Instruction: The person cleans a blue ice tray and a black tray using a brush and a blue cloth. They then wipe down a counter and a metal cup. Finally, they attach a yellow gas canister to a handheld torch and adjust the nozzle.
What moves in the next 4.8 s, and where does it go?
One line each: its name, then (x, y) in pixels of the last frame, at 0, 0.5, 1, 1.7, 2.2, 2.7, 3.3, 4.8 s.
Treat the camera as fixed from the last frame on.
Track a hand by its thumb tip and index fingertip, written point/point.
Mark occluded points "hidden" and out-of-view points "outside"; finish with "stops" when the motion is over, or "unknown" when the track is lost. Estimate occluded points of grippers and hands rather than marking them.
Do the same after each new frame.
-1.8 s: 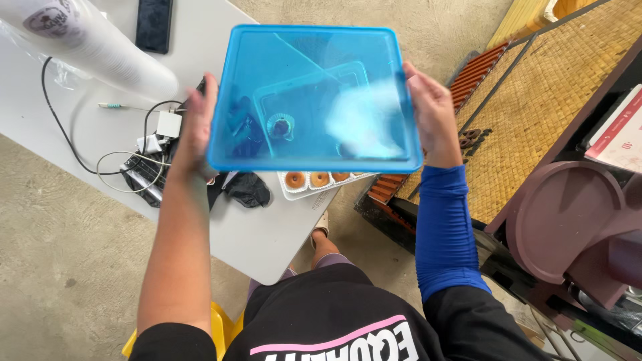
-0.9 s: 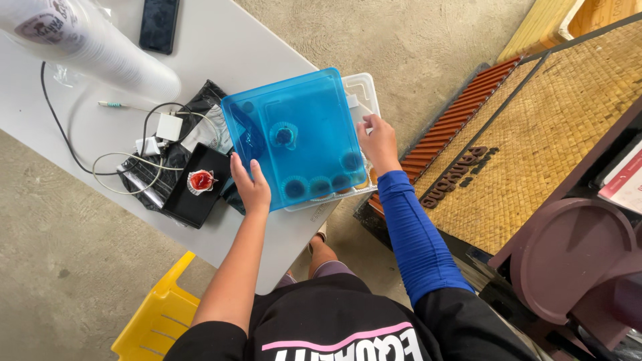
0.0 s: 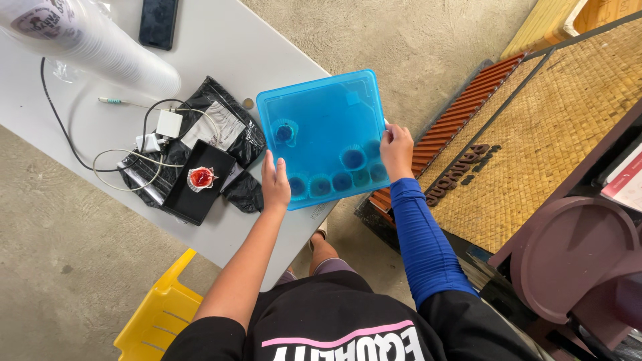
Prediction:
translucent blue lid: (324, 139) (286, 155) (276, 140) (350, 82) (431, 177) (410, 246) (394, 285) outside
white plastic container of pastries: (325, 141) (277, 179) (286, 188) (407, 161) (446, 276) (396, 328) (383, 351) outside
left hand: (280, 160)/(268, 151) (247, 215)/(241, 211) (235, 221)/(226, 220) (422, 30)/(397, 46) (535, 277)/(516, 256) outside/(449, 338) outside outside
right hand: (386, 131)/(387, 125) (350, 157)/(349, 163) (344, 185)/(335, 191) (392, 203)/(376, 198) (426, 309)/(419, 288) outside/(355, 351) outside outside

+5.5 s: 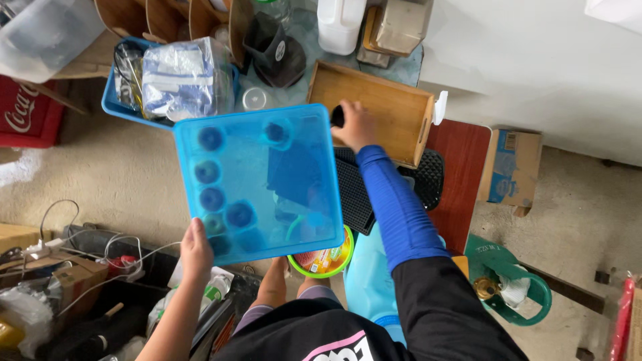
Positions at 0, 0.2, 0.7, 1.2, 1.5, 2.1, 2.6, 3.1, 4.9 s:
translucent blue lid: (260, 183) (294, 184) (310, 153) (317, 140) (328, 136) (309, 178) (309, 178) hidden hidden
white plastic container of pastries: (260, 186) (294, 186) (310, 155) (317, 142) (327, 139) (309, 180) (309, 180) hidden hidden
small black cup: (338, 116) (367, 109) hidden hidden hidden hidden hidden hidden hidden
left hand: (197, 222)/(209, 220) (227, 211)/(238, 211) (250, 179)/(259, 189) (262, 165)/(260, 169) (267, 161)/(252, 148) (112, 316)/(135, 291) outside outside outside
right hand: (333, 128)/(344, 103) (358, 118)/(376, 91) (374, 150)/(368, 157) (362, 175)/(373, 160) (356, 183)/(378, 170) outside/(96, 337) outside outside outside

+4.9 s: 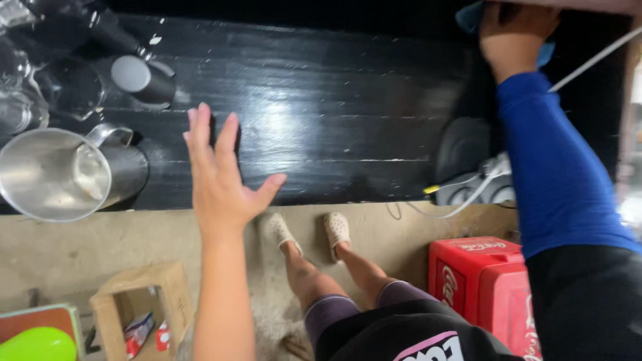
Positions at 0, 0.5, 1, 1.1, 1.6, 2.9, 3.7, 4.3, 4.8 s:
blue cloth: (492, 25) (334, 10) outside outside (105, 0) (398, 123) (493, 74) (349, 171) (364, 180)
white-bristled brush with black and yellow handle: (476, 175) (476, 175) (476, 175) (476, 175) (476, 175) (476, 175) (476, 175) (476, 175) (490, 159)
black rubber tray mat: (471, 160) (471, 160) (471, 160) (471, 160) (471, 160) (471, 160) (471, 160) (471, 160) (512, 184)
left hand: (289, 175)/(231, 119) (301, 190)/(239, 123) (289, 187)/(227, 136) (277, 173)/(219, 136) (250, 165)/(210, 136) (283, 174)/(226, 132) (302, 169)/(262, 122) (486, 176)/(482, 146) (483, 184)/(479, 167)

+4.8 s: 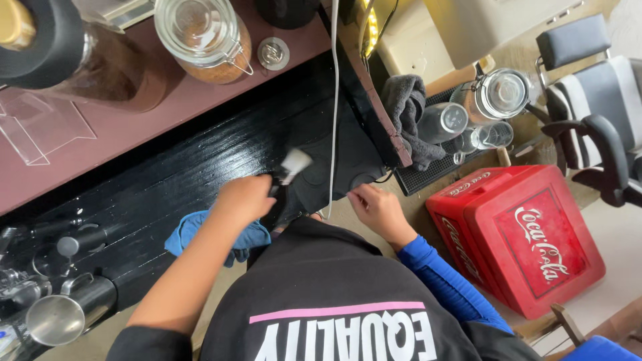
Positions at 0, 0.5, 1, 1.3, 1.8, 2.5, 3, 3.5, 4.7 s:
white-bristled brush with black and yellow handle: (285, 174) (187, 190) (187, 190) (187, 190) (187, 190) (167, 172) (289, 226) (390, 307) (415, 341)
black rubber tray mat: (329, 172) (315, 178) (315, 178) (315, 178) (324, 225) (147, 330) (179, 308) (294, 312) (338, 297)
white cable: (336, 100) (317, 121) (221, 224) (129, 337) stops
left hand: (269, 203)/(262, 194) (239, 229)/(224, 217) (259, 268)/(253, 247) (228, 242)/(223, 228) (222, 270)/(219, 252) outside/(114, 334) (133, 338)/(155, 314) (285, 319)/(298, 305) (327, 298)/(337, 297)
right hand: (345, 199)/(351, 198) (295, 216)/(313, 209) (255, 254)/(255, 250) (297, 213)/(305, 219) (310, 269)/(314, 272) (170, 206)/(141, 198) (250, 231)/(258, 229) (389, 312)/(386, 310) outside/(424, 355)

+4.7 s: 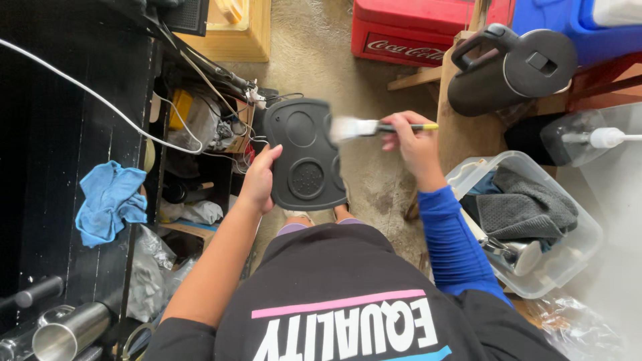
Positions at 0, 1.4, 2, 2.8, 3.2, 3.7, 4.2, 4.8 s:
white-bristled brush with black and yellow handle: (379, 127) (311, 132) (313, 160) (337, 161) (390, 90) (337, 180) (349, 167) (365, 175)
black rubber tray mat: (304, 154) (297, 146) (279, 133) (283, 149) (296, 156) (310, 155) (300, 160) (294, 142)
left hand: (277, 149)/(288, 145) (267, 137)/(289, 136) (249, 128)/(270, 123) (248, 133)/(268, 130) (270, 141)/(285, 137) (279, 139)/(283, 137) (264, 143)/(283, 139) (254, 134)/(274, 131)
right hand: (391, 117)/(381, 122) (327, 156)/(323, 154) (344, 153)/(336, 153) (360, 139)/(353, 140) (370, 117)/(374, 121) (331, 183)/(344, 183) (357, 150)/(359, 156) (371, 150)/(374, 164)

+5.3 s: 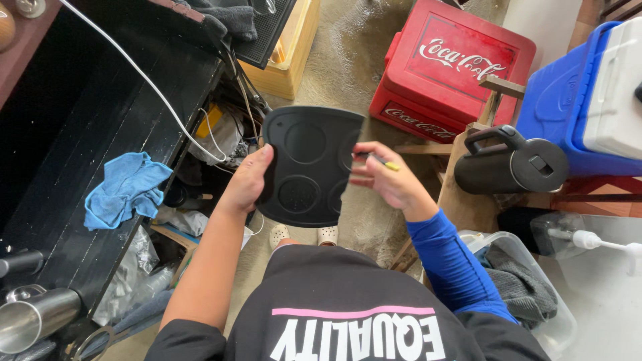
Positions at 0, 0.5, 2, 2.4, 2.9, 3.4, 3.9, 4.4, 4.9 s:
white-bristled brush with black and yellow handle: (369, 158) (349, 146) (387, 139) (321, 139) (260, 159) (213, 165) (150, 14) (225, 40) (235, 30)
black rubber tray mat: (310, 166) (320, 152) (307, 144) (284, 178) (237, 200) (158, 213) (120, 202) (135, 142) (140, 112)
left hand: (269, 149)/(291, 149) (287, 157)/(302, 146) (263, 150)/(282, 137) (222, 176)/(255, 171) (205, 197)/(218, 211) (90, 233)/(132, 217) (46, 234)/(87, 211) (61, 155)/(106, 148) (63, 113)/(107, 112)
right hand: (373, 158)/(362, 147) (337, 189)/(330, 172) (395, 129)/(388, 131) (337, 136)/(326, 131) (279, 150)/(266, 151) (227, 152)/(219, 155) (154, 25)/(148, 13) (235, 63)/(233, 53) (251, 53)/(252, 50)

